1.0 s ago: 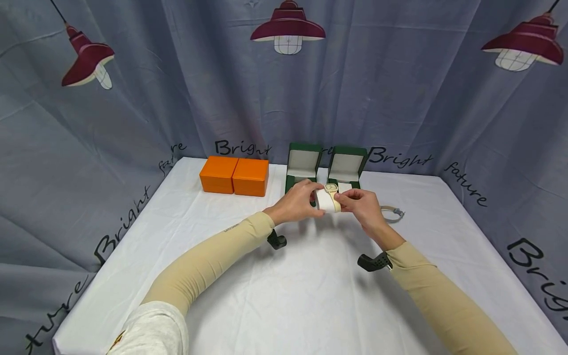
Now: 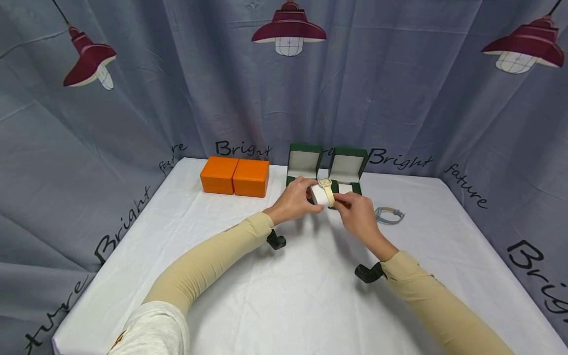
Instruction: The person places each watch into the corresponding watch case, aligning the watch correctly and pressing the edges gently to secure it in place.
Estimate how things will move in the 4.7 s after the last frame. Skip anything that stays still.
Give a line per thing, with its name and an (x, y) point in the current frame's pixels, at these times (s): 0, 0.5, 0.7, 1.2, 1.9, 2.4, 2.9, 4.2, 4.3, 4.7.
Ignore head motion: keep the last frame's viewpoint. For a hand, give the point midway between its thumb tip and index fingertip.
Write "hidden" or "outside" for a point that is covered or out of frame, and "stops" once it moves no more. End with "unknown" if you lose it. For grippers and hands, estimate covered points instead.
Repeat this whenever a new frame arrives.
cream and gold watch: (327, 188) (325, 187) (325, 187) (332, 193) (330, 196) (330, 197) stops
white watch cushion: (321, 195) (319, 193) (318, 192) (325, 199) (325, 201) (326, 202) stops

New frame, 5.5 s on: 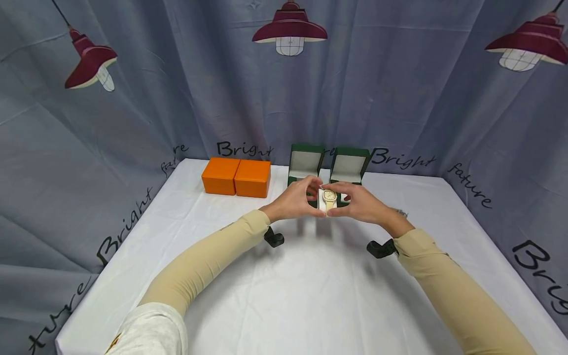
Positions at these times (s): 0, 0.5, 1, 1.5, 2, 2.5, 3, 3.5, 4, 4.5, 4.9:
cream and gold watch: (329, 198) (325, 194) (320, 186) (311, 181) (306, 182) stops
white watch cushion: (326, 201) (322, 197) (319, 189) (309, 183) (304, 185) stops
left hand: (332, 200) (328, 196) (324, 188) (315, 182) (310, 184) stops
right hand: (331, 200) (332, 197) (327, 189) (317, 183) (313, 184) stops

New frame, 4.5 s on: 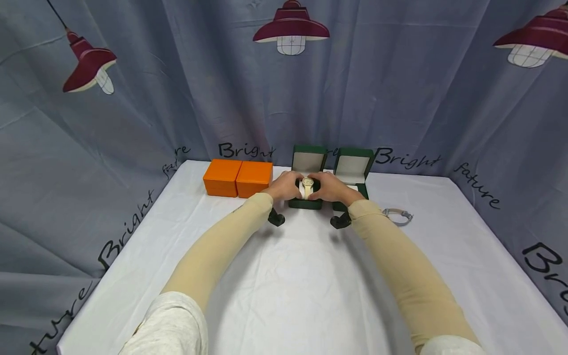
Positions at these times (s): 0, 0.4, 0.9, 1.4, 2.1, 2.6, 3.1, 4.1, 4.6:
left hand: (311, 188) (312, 188) (311, 187) (310, 188) (309, 178) (303, 151) (306, 145) (306, 151) (306, 158)
right hand: (315, 187) (314, 188) (312, 187) (312, 187) (317, 177) (325, 155) (325, 148) (327, 152) (327, 159)

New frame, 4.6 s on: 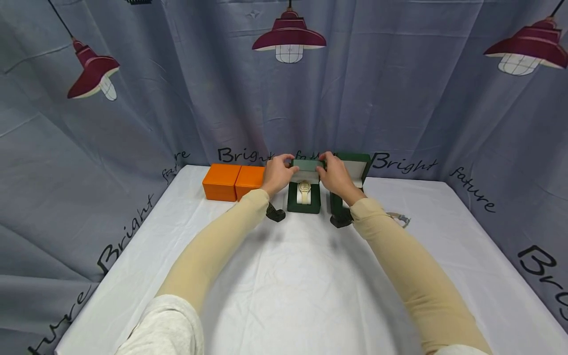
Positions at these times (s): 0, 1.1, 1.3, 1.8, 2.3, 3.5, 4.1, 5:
green watch case: (304, 184) (305, 191) (304, 191) (304, 191) (301, 190) (285, 186) stops
left hand: (304, 162) (302, 182) (300, 188) (301, 192) (301, 192) (285, 188) (287, 189) (323, 194)
right hand: (325, 163) (323, 184) (321, 192) (319, 193) (317, 192) (300, 188) (304, 188) (337, 191)

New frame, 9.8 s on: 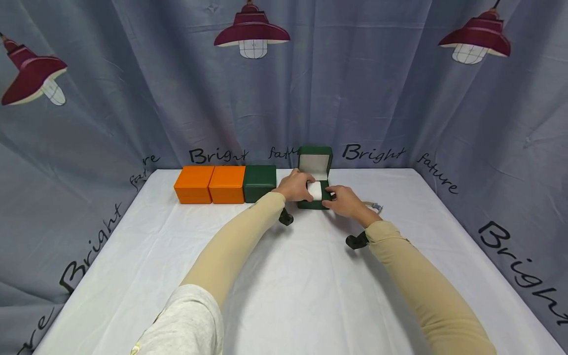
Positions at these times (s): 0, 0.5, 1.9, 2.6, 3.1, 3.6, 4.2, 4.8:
blue-grey watch: (375, 208) (375, 208) hidden (357, 207) (356, 206) (356, 206) (346, 197) (334, 190)
right hand: (331, 195) (331, 195) (350, 196) (362, 207) (362, 207) (362, 205) (351, 196) (340, 184)

